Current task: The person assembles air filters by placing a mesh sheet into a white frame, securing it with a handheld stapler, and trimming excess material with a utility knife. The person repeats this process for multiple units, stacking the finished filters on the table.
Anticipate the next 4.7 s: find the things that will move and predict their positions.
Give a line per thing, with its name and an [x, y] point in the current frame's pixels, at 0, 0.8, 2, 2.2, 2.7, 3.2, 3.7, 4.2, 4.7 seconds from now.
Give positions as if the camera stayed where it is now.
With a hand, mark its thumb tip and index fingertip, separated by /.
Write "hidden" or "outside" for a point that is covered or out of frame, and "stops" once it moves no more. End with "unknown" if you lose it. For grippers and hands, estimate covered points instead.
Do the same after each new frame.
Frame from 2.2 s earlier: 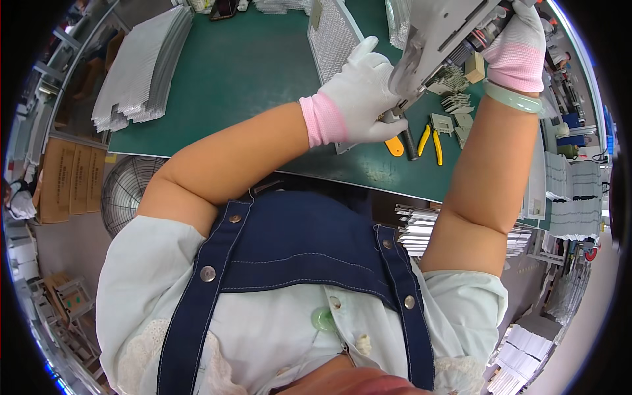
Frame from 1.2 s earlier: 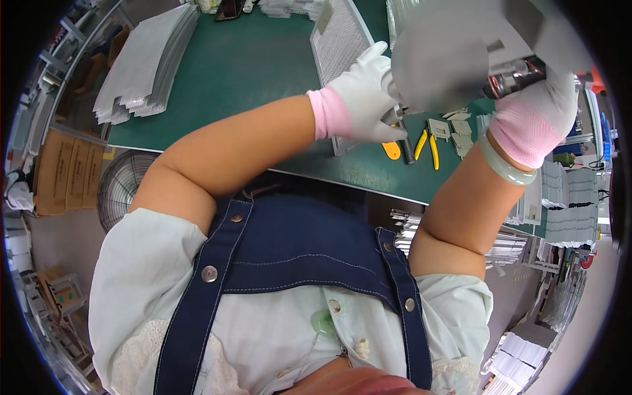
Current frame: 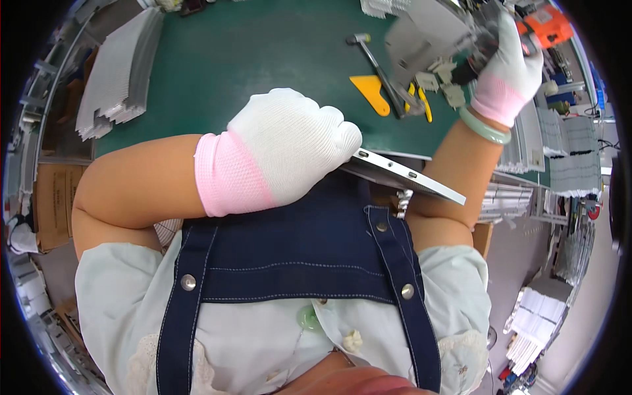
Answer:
framed metal mesh filter: [395, 178] [407, 176] [399, 155] [394, 152] [391, 150] [280, 67] [253, 81] [254, 91] [250, 89]
gray and orange power fastening tool: [454, 39] [422, 48] [470, 47] [462, 45] [444, 39] hidden hidden hidden outside
yellow plastic scraper: [370, 92] [370, 92] [370, 92] [370, 92] [370, 92] [370, 92] [370, 92] [359, 85] [226, 68]
left hand: [320, 153]/[321, 144] [338, 160]/[347, 152] [390, 126]/[384, 107] [389, 122]/[382, 105] [385, 118]/[379, 100] [195, 91]/[182, 81] [261, 144]/[256, 116] [258, 151]/[254, 128] [256, 150]/[256, 121]
right hand: [506, 19]/[509, 27] [504, 6]/outside unknown

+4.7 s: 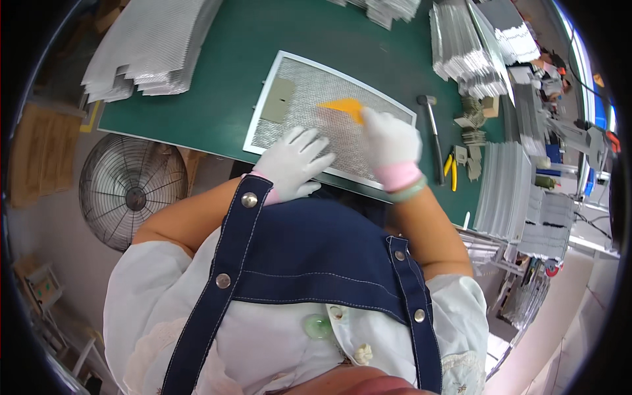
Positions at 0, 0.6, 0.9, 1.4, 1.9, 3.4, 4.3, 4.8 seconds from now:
framed metal mesh filter: [331, 120] [350, 109] [348, 106] [340, 122] [338, 132] [356, 81] [396, 123] [531, 223]
yellow plastic scraper: [346, 107] [304, 70] [291, 60] [426, 114] [420, 135] [434, 142] stops
small black-handled mallet: [434, 135] [434, 135] [434, 135] [434, 135] [434, 135] [445, 104] [442, 126] [442, 126]
left hand: [317, 187]/[329, 159] [317, 184]/[336, 158] [318, 177]/[333, 155] [313, 184]/[331, 155] [285, 72]/[273, 79] [330, 154]/[348, 123] [382, 190]/[379, 185] [370, 189]/[366, 178]
right hand: [373, 126]/[372, 118] [302, 93]/[306, 85] [289, 83]/[293, 83] [401, 134]/[413, 121] [425, 149]/[432, 151] [447, 136]/[457, 120] [440, 192]/[432, 170] [520, 251]/[518, 248]

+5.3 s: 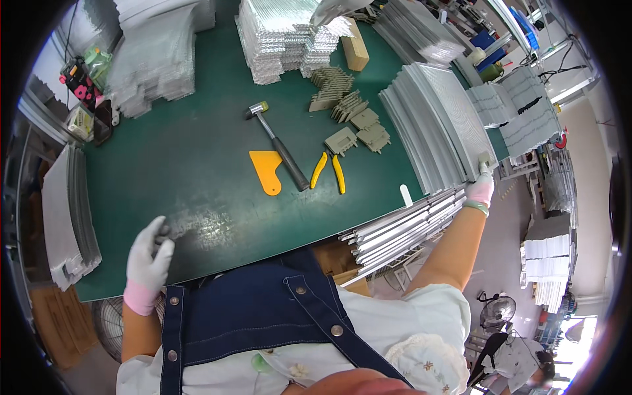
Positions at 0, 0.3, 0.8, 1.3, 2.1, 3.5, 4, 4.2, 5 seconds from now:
notched metal mesh sheet: hidden hidden [63, 213] [41, 193] [195, 179] hidden hidden hidden hidden
notched metal mesh sheet: hidden hidden hidden hidden [143, 54] [192, 209] [189, 199] stops
left hand: [168, 245]/[161, 219] [56, 230]/[45, 222] [68, 267]/[60, 264] [55, 255]/[49, 241] [131, 58]/[116, 70] [182, 222]/[164, 220] stops
right hand: [482, 168]/[482, 159] [491, 172]/[500, 173] [260, 199]/[256, 173] [283, 193]/[285, 165] [237, 235]/[225, 204] [233, 207]/[253, 172] [229, 207]/[249, 171] [230, 203]/[251, 170] [235, 202]/[259, 176]

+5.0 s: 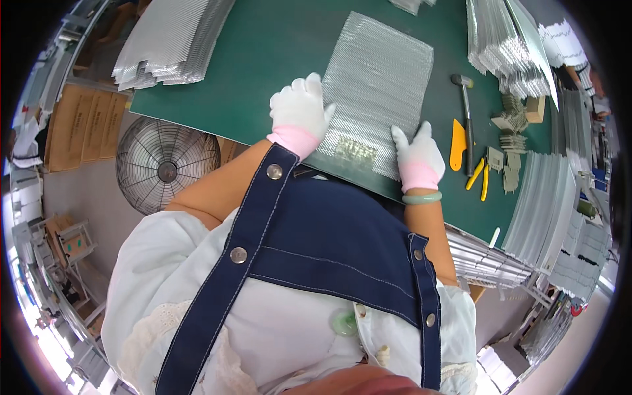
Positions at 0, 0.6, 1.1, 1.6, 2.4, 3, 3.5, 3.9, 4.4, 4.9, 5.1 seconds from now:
notched metal mesh sheet: hidden hidden [529, 26] outside [376, 100] stops
left hand: [330, 106]/[314, 88] [335, 112]/[339, 76] [341, 109]/[333, 80] [450, 61]/[443, 37] [346, 118]/[314, 78] [346, 114]/[312, 84] [342, 114]/[311, 85] [342, 121]/[314, 88] [337, 115]/[308, 102] [334, 107]/[309, 90] [335, 132]/[331, 123]
right hand: [396, 131]/[426, 127] [393, 137]/[406, 110] [545, 30]/[562, 38] [456, 75]/[486, 45] [388, 154]/[416, 149] [386, 152]/[415, 149] [387, 150]/[416, 148] [385, 150]/[419, 146] [392, 146]/[418, 138] [397, 141]/[417, 139] [392, 148]/[402, 149]

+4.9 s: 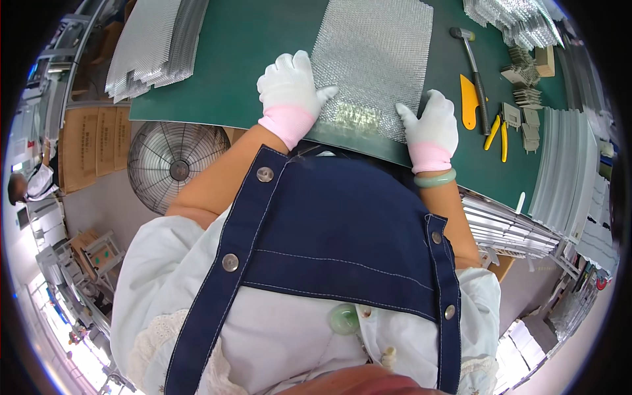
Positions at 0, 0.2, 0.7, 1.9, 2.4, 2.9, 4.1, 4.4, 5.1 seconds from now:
notched metal mesh sheet: [371, 65] [370, 61] [367, 65] [357, 89] [355, 89] [364, 81] [360, 74] [361, 77] [369, 61]
gray-green plastic latch: hidden hidden hidden [429, 154] [345, 168] [346, 165] [348, 157] [351, 154] [350, 151]
left hand: [329, 76]/[299, 63] [334, 101]/[329, 92] [323, 132]/[333, 118] [306, 140]/[308, 155] [313, 130]/[323, 145] [324, 137]/[338, 138] [337, 141]/[336, 147] [335, 127]/[312, 119] [363, 119]/[383, 90]
right hand: [403, 103]/[425, 99] [398, 111]/[410, 111] [392, 130]/[403, 125] [452, 158]/[454, 136] [364, 162]/[357, 153] [366, 159]/[359, 148] [387, 150]/[376, 147] [370, 165]/[355, 164] [360, 144]/[351, 147]

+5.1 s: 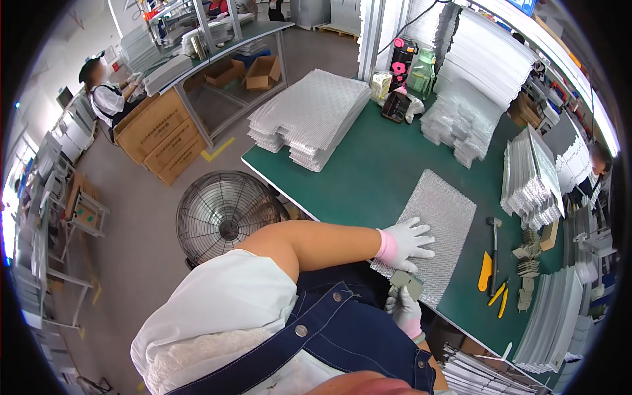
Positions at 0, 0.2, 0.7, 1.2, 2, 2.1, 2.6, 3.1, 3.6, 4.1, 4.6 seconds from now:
notched metal mesh sheet: [434, 229] [435, 229] [430, 238] [431, 235] [422, 256] [423, 257] [430, 257] [438, 236] [433, 233] stops
gray-green plastic latch: [406, 284] [408, 284] [409, 283] [409, 284] [403, 299] [403, 299] [411, 289] [424, 278] stops
white metal frame strip: hidden hidden hidden hidden hidden hidden hidden [437, 385] [458, 348] [399, 336] [404, 295]
left hand: [412, 270]/[432, 253] [412, 267]/[431, 253] [414, 264]/[433, 251] [425, 278]/[438, 248] [414, 279]/[432, 263] [414, 279]/[432, 263] [420, 274]/[441, 256] [418, 278]/[439, 255] [468, 353]/[470, 341] [425, 222]/[419, 234] [395, 251]/[394, 233]
right hand: [405, 286]/[397, 287] [407, 285]/[402, 279] [410, 284]/[397, 288] [415, 285]/[398, 286] [406, 301]/[394, 301] [406, 301]/[394, 300] [405, 296]/[392, 298] [435, 375]/[423, 377] [459, 348]/[442, 339] [464, 344]/[482, 324] [445, 294]/[453, 292]

